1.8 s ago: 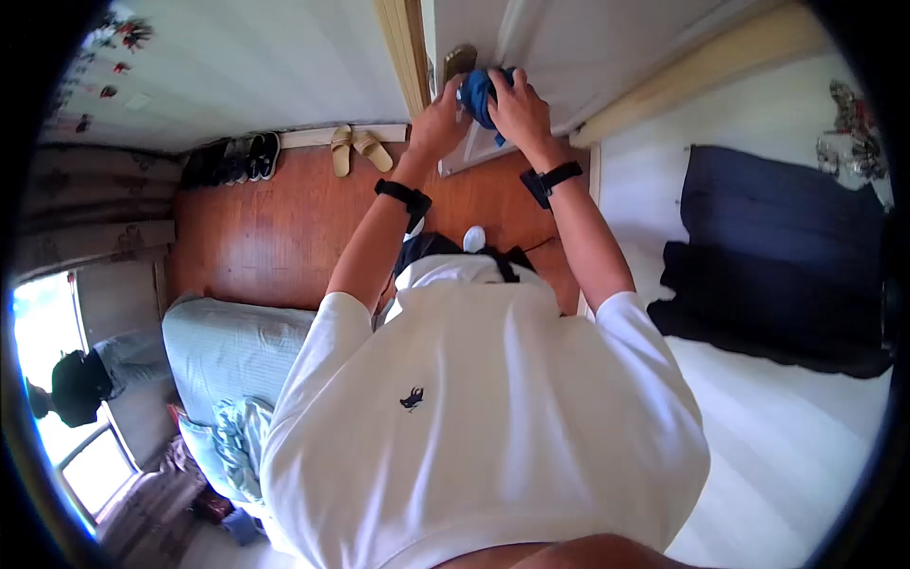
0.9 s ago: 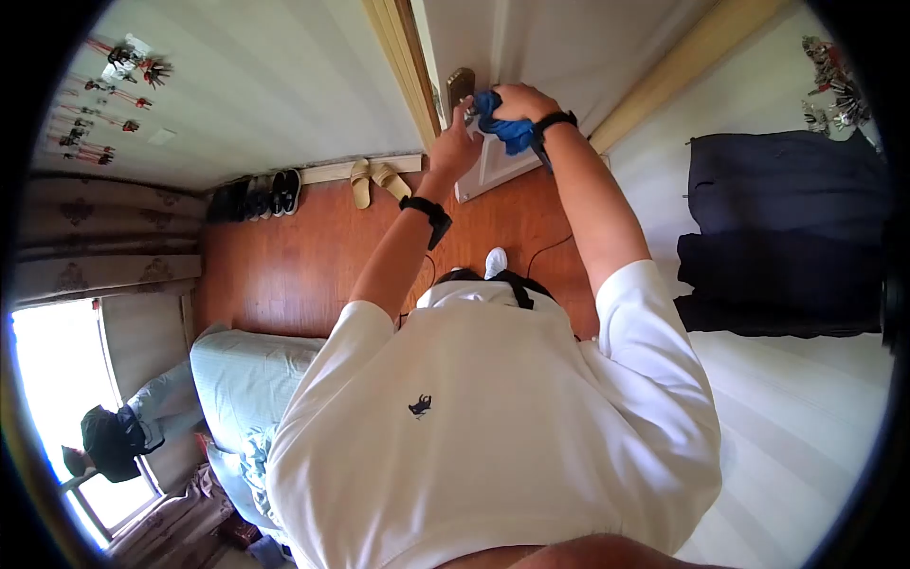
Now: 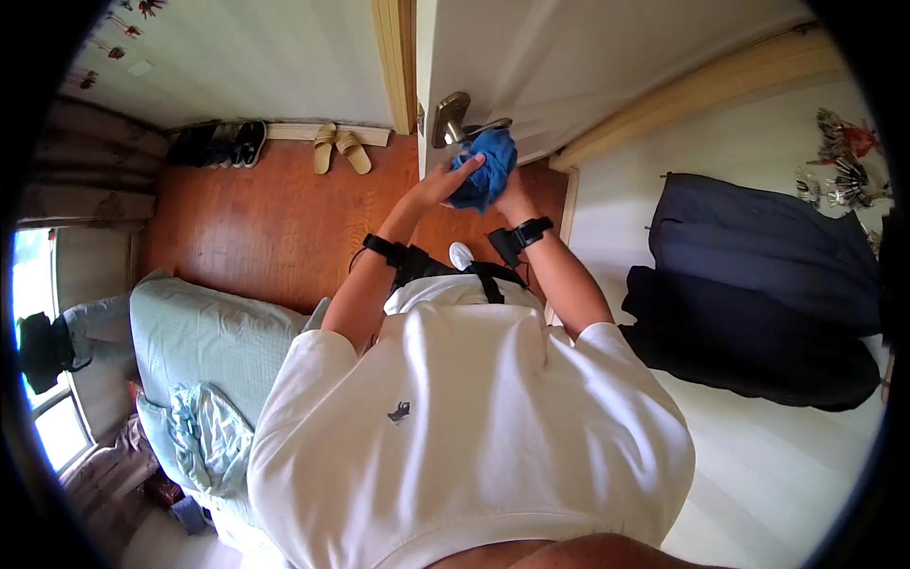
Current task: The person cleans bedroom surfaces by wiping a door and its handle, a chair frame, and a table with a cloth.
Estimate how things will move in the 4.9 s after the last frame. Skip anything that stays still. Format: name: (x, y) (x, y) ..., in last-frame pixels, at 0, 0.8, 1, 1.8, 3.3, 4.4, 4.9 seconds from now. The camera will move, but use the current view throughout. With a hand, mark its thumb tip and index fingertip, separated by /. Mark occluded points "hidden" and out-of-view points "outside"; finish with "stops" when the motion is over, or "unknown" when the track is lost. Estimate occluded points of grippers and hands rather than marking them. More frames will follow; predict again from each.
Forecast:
blue cloth: (485, 169) (560, 134) (491, 152) (611, 99) (422, 48) (434, 49) (416, 40)
white door with brass handle: (547, 64) (544, 89) (530, 82) (538, 59) (551, 10) stops
left hand: (482, 153)/(470, 158) (516, 125)/(505, 110) (519, 119)/(489, 122) (483, 94)/(473, 92) (420, 55)/(428, 52) (427, 51)/(430, 47) (415, 48)/(411, 43)
right hand: (488, 141)/(478, 137) (563, 118)/(550, 116) (491, 116)/(477, 121) (625, 88)/(617, 87) (441, 43)/(432, 30) (464, 50)/(463, 34) (438, 42)/(436, 25)

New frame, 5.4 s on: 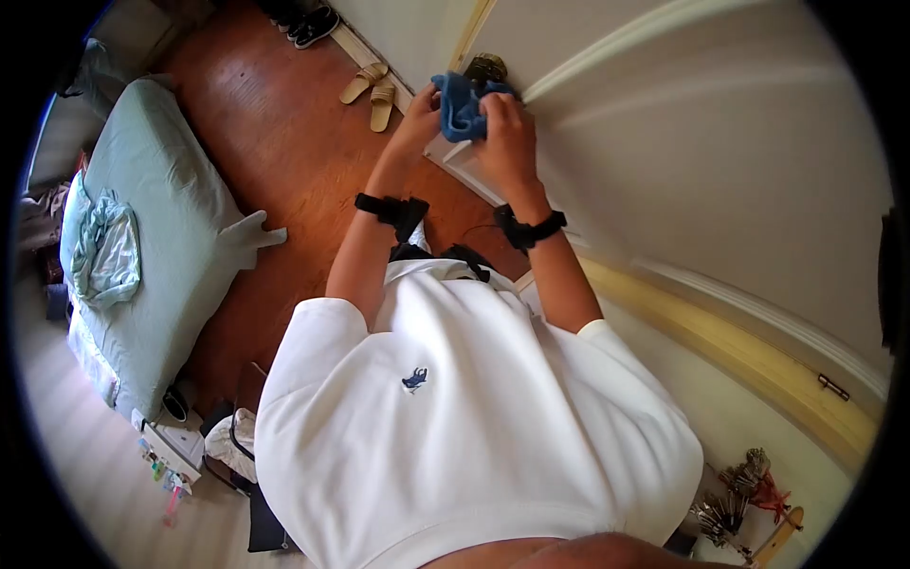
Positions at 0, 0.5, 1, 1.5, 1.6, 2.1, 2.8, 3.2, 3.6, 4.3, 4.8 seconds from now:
blue cloth: (462, 107) (479, 120) (517, 172) (556, 144) (540, 155) (576, 155) (523, 141) (564, 185) (635, 259) (787, 319) (689, 274)
left hand: (462, 101)/(463, 87) (471, 117)/(481, 111) (512, 163)/(519, 154) (541, 132)/(545, 125) (530, 145)/(535, 140) (549, 155)/(562, 149) (510, 121)/(506, 125) (517, 106)/(509, 113) (519, 110)/(509, 116) stops
right hand: (484, 131)/(491, 113) (493, 140)/(494, 119) (534, 191)/(538, 161) (569, 176)/(588, 133) (556, 183)/(567, 140) (577, 168)/(598, 131) (538, 152)/(536, 126) (582, 204)/(586, 174) (638, 264)/(652, 256) (790, 322)/(807, 331) (685, 272)/(702, 272)

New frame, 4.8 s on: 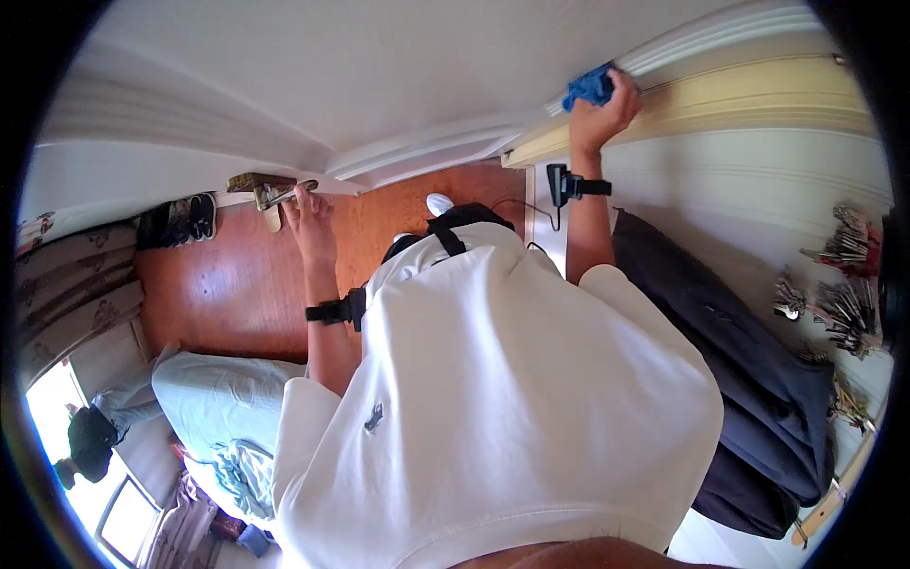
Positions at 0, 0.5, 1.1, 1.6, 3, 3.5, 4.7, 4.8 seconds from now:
blue cloth: (590, 87) (486, 130) (372, 185) (436, 151) (355, 186) (364, 187) (461, 159) (432, 167)
white door with brass handle: (412, 83) (391, 108) (393, 116) (395, 119) (399, 109) (400, 107) (411, 109) (409, 102)
left hand: (298, 184)/(302, 192) (298, 184)/(300, 194) (289, 192)/(303, 197) (277, 182)/(287, 191) (280, 184)/(286, 203) (283, 191)/(287, 210) (271, 194)/(280, 195) (270, 195)/(281, 198)
right hand: (586, 89)/(599, 72) (490, 130)/(498, 108) (400, 169)/(396, 153) (427, 161)/(444, 147) (351, 171)/(358, 170) (370, 172)/(379, 166) (462, 143)/(455, 149) (432, 150)/(428, 150)

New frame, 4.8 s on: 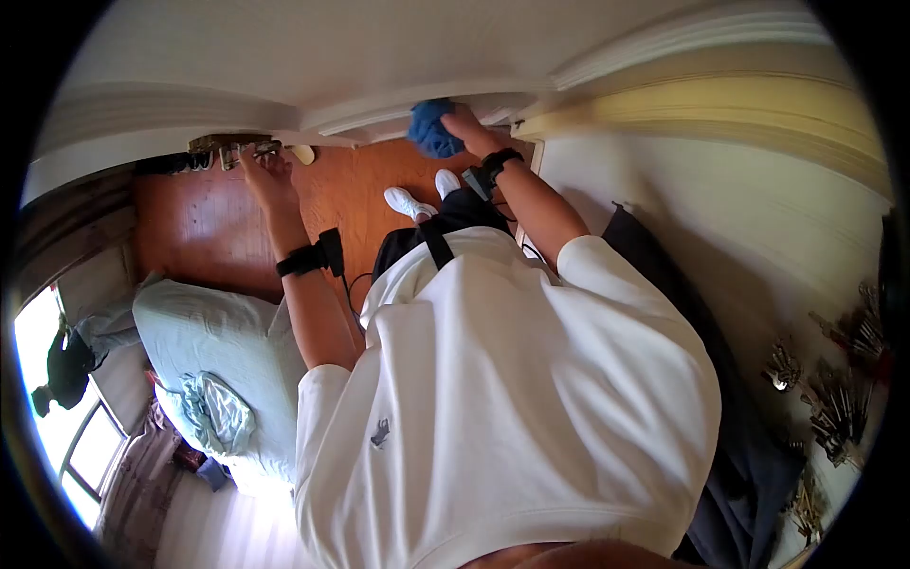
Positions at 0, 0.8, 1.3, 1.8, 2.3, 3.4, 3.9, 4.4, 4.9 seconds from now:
blue cloth: (432, 128) (802, 56) hidden hidden hidden (682, 66) hidden (220, 196) hidden
white door with brass handle: (405, 57) outside hidden hidden hidden outside outside outside outside
left hand: (248, 141)/(260, 144) (102, 173)/(111, 157) (78, 158)/(69, 158) (71, 150)/(72, 136) (50, 160)/(85, 83) (84, 149)/(107, 108) (78, 238)/(82, 196) (85, 255)/(95, 206) (81, 262)/(97, 208)

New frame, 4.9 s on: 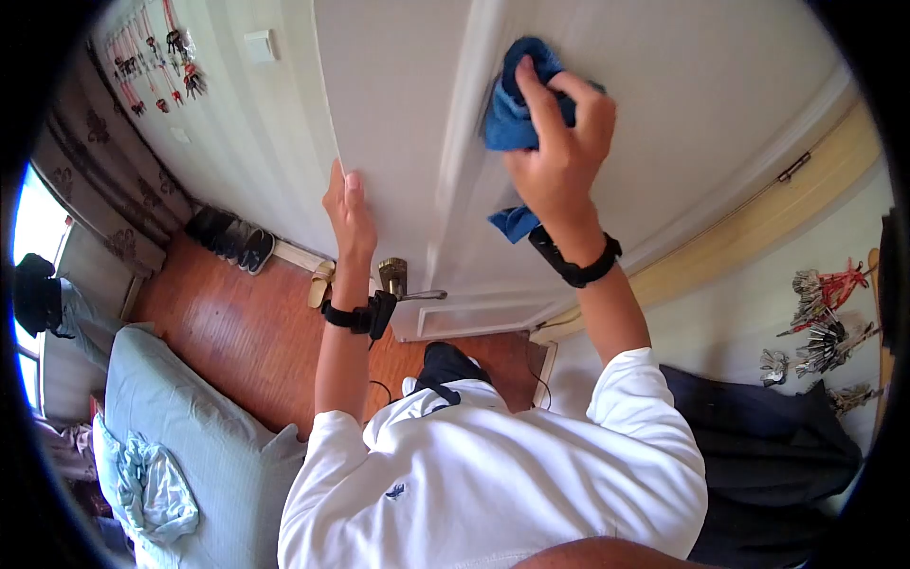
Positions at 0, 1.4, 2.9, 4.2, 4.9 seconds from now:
blue cloth: (522, 108) (553, 212) (477, 257) (311, 215) (384, 372)
white door with brass handle: (590, 156) (556, 158) (531, 191) (579, 186) (589, 290)
left hand: (347, 162)/(361, 158) (316, 173)/(328, 158) (336, 178)/(353, 170) (321, 202)/(316, 132) (397, 375)/(396, 342)
right hand: (527, 117)/(517, 75) (520, 225)/(519, 199) (478, 286)/(460, 275) (404, 331)/(432, 318) (421, 393)/(436, 387)

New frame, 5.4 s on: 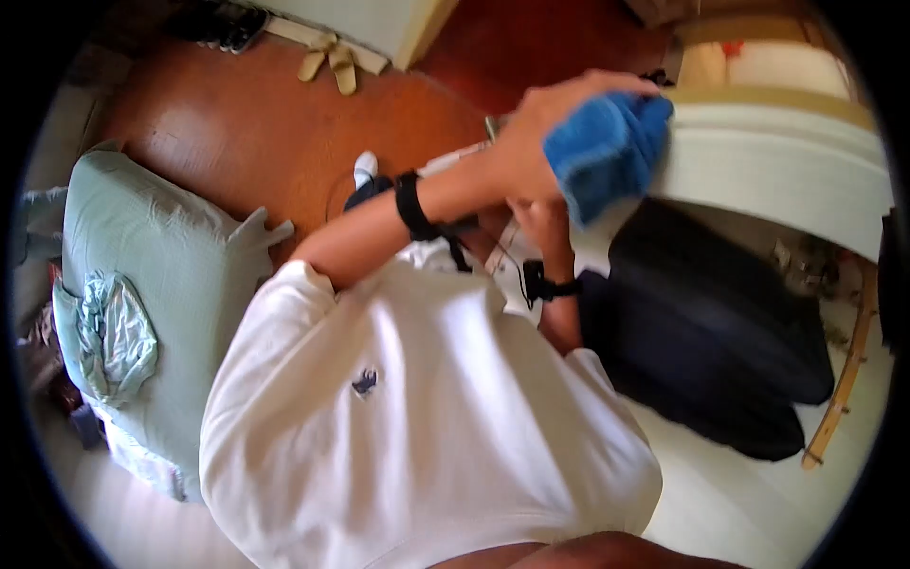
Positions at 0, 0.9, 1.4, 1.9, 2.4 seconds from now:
blue cloth: (607, 148) (547, 159) (535, 188) (565, 287) (585, 276)
white door with brass handle: (725, 164) (639, 215) (640, 202) stops
left hand: (608, 150)/(628, 80) (537, 168)/(549, 156) (492, 208)/(525, 192) (509, 319)/(575, 297) unknown
right hand: (516, 179)/(521, 164) (562, 237)/(553, 238) (498, 241)/(535, 229) (570, 315)/(595, 304) (605, 264)/(603, 240)

